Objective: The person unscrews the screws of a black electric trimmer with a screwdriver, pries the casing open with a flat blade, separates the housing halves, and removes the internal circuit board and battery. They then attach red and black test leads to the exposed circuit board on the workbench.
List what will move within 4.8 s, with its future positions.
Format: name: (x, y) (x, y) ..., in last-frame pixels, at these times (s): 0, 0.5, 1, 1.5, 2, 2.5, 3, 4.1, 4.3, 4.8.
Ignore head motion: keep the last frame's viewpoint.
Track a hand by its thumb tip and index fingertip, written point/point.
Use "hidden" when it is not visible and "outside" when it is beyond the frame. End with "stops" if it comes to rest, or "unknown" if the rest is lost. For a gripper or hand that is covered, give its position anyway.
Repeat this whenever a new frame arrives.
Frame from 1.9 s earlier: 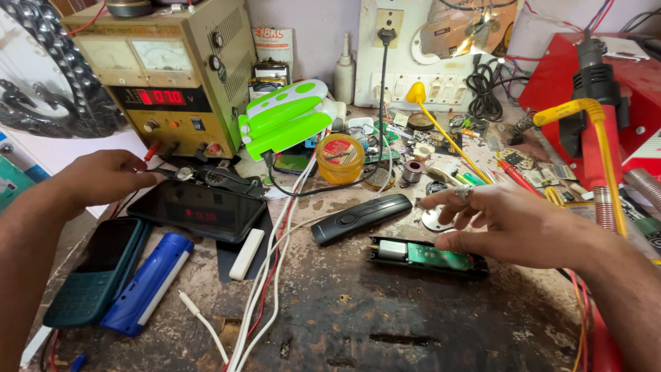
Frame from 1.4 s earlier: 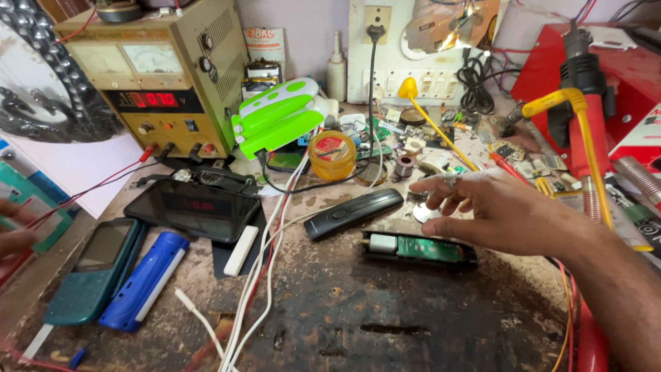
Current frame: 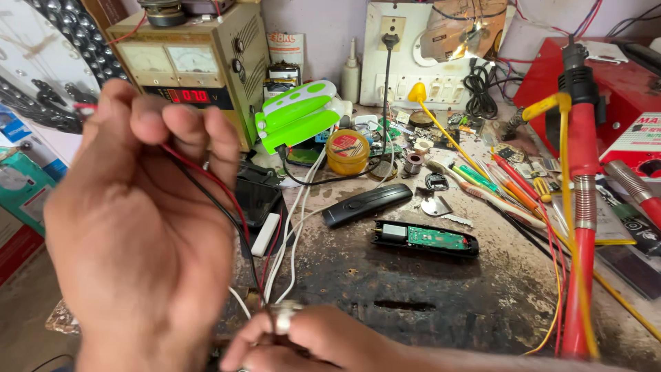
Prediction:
red test lead: (212, 178) (220, 77) (273, 215) (282, 227) (284, 224) (292, 213) stops
black test lead: (212, 198) (190, 61) (357, 104) (331, 124) (336, 120) (339, 126) (331, 134) (325, 137) (325, 137) (323, 143)
left hand: (98, 104)/(125, 99) (194, 68)/(259, 82) (436, 205)/(443, 201) (419, 161)/(418, 152) (437, 193)/(439, 195) (434, 228)/(435, 219) (421, 228)/(427, 218) (416, 242)/(421, 232) (413, 245)/(427, 222) (412, 250)/(443, 199)
right hand: (251, 362)/(241, 365) (453, 244)/(438, 274) (471, 120)/(450, 116) (440, 200)/(433, 208) (447, 210)/(450, 226) (485, 205)/(481, 175) (472, 221)/(462, 216) (469, 228)/(458, 222) stops

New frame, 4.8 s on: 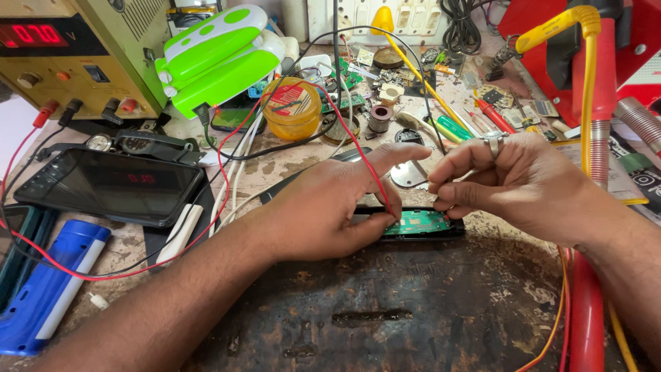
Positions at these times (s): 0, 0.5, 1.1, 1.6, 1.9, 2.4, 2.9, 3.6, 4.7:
black test lead: (268, 98) (264, 111) (260, 118) (259, 121) (259, 117) (253, 120) (252, 123) (251, 123) (244, 138)
left hand: (384, 226)/(419, 161) (385, 229)/(436, 148) (397, 253)/(440, 147) (399, 250)/(442, 142) (401, 250)/(444, 138) (388, 219)/(404, 172) (381, 211)/(410, 141) (386, 214)/(416, 147) (438, 207)/(435, 204)
right hand: (448, 192)/(436, 184) (456, 210)/(445, 201) (459, 211)/(449, 207) (464, 221)/(451, 209) (464, 244)/(453, 217) (441, 243)/(437, 211) (453, 246)/(441, 218) (465, 210)/(455, 212) (473, 204)/(471, 188)

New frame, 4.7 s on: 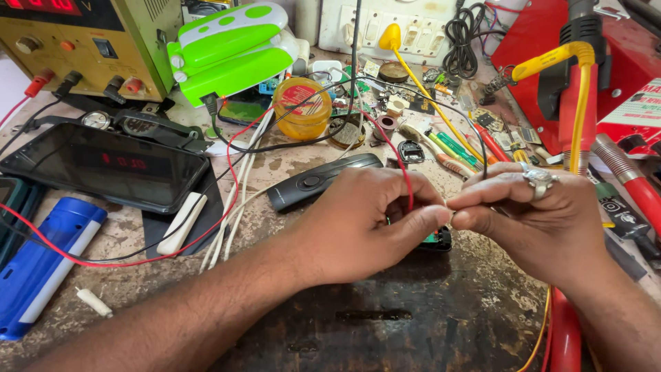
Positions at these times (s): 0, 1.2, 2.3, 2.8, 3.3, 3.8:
black trimmer body with green circuit board: (434, 239) (394, 231) (395, 227) stops
black test lead: (263, 130) (261, 150) (256, 167) stops
left hand: (433, 217)/(429, 214) (359, 188)/(375, 181) (378, 258)/(356, 214) (378, 259)/(354, 218) (380, 248)/(349, 212) (378, 253)/(356, 213)
right hand: (461, 217)/(460, 203) (452, 251)/(431, 219) (446, 239)/(433, 215) (444, 244)/(444, 221) (454, 242)/(436, 226) (450, 234)/(441, 206)

